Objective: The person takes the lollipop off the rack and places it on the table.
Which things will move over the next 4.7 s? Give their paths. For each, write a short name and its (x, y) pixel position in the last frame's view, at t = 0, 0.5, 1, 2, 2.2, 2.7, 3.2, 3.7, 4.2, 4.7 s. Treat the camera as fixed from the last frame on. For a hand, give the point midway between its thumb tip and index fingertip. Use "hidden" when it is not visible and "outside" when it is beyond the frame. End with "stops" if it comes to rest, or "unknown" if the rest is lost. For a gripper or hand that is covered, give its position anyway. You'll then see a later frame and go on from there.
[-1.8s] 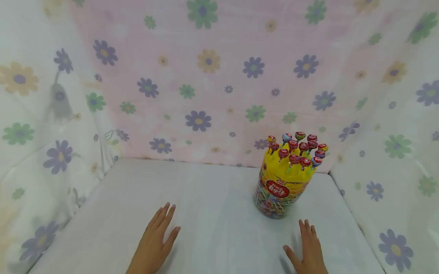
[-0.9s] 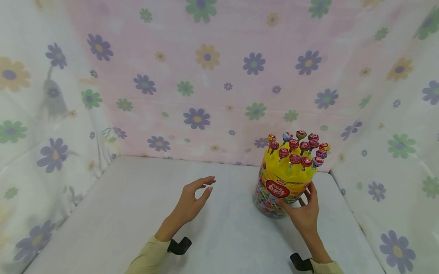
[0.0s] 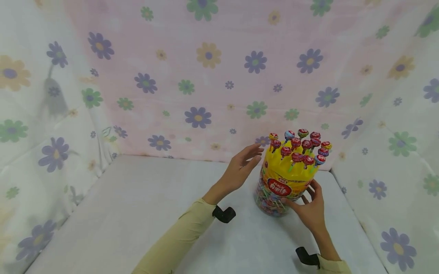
orange lollipop: (273, 137) (273, 137) (275, 138) (252, 142) (244, 149) (231, 174) (228, 177) stops
left hand: (257, 151) (266, 144) (268, 141) (249, 144) (242, 151) (229, 174) (224, 178) stops

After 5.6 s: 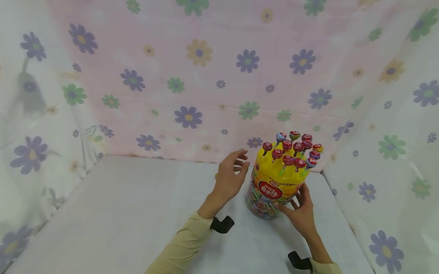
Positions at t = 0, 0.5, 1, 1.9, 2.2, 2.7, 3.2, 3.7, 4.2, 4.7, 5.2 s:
dark red lollipop: (267, 147) (267, 147) (268, 148) (267, 149) (267, 147) (260, 142) (246, 153) (230, 165) (215, 173) (211, 175) (211, 177)
left hand: (245, 159) (265, 143) (267, 146) (264, 148) (263, 147) (257, 144) (242, 154) (229, 166) (214, 173) (208, 176) (208, 179)

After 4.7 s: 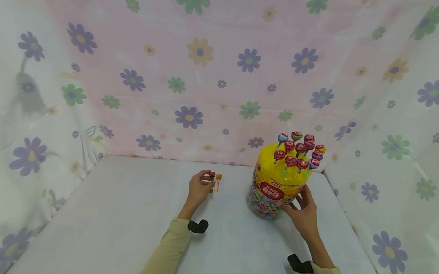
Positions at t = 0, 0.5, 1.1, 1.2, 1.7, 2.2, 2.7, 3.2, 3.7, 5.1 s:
left hand: (209, 176) (209, 179) (209, 178) (208, 178) (206, 180) (220, 180) (246, 169) (266, 159) (274, 159) (281, 156)

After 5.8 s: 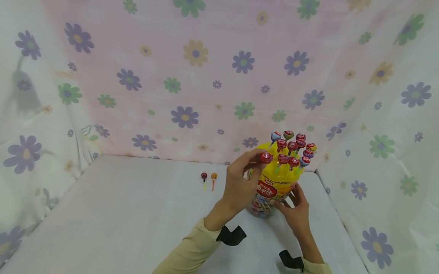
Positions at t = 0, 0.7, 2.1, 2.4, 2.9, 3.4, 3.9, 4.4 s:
red lollipop: (265, 158) (229, 165) (196, 178) (196, 174) stops
left hand: (261, 159) (227, 167) (191, 181) (192, 176) (192, 176) (192, 177) (196, 177) (214, 167)

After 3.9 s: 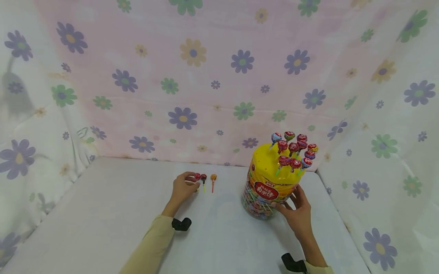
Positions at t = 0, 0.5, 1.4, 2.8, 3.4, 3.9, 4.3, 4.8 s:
blue lollipop: (276, 138) (276, 138) (276, 138) (269, 130) (256, 142) (236, 158) (215, 168) (193, 182)
left hand: (195, 179) (213, 169) (256, 139) (266, 132) (252, 144) (233, 158) (212, 169) (190, 182)

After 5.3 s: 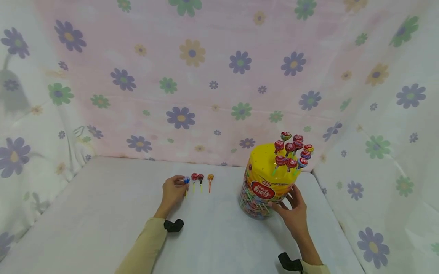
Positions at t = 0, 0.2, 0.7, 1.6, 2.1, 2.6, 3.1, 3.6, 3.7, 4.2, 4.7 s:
left hand: (183, 181) (183, 178) (182, 176) (180, 181) (211, 179) (255, 172) (272, 166) (275, 164) (275, 163) (276, 162) (278, 161)

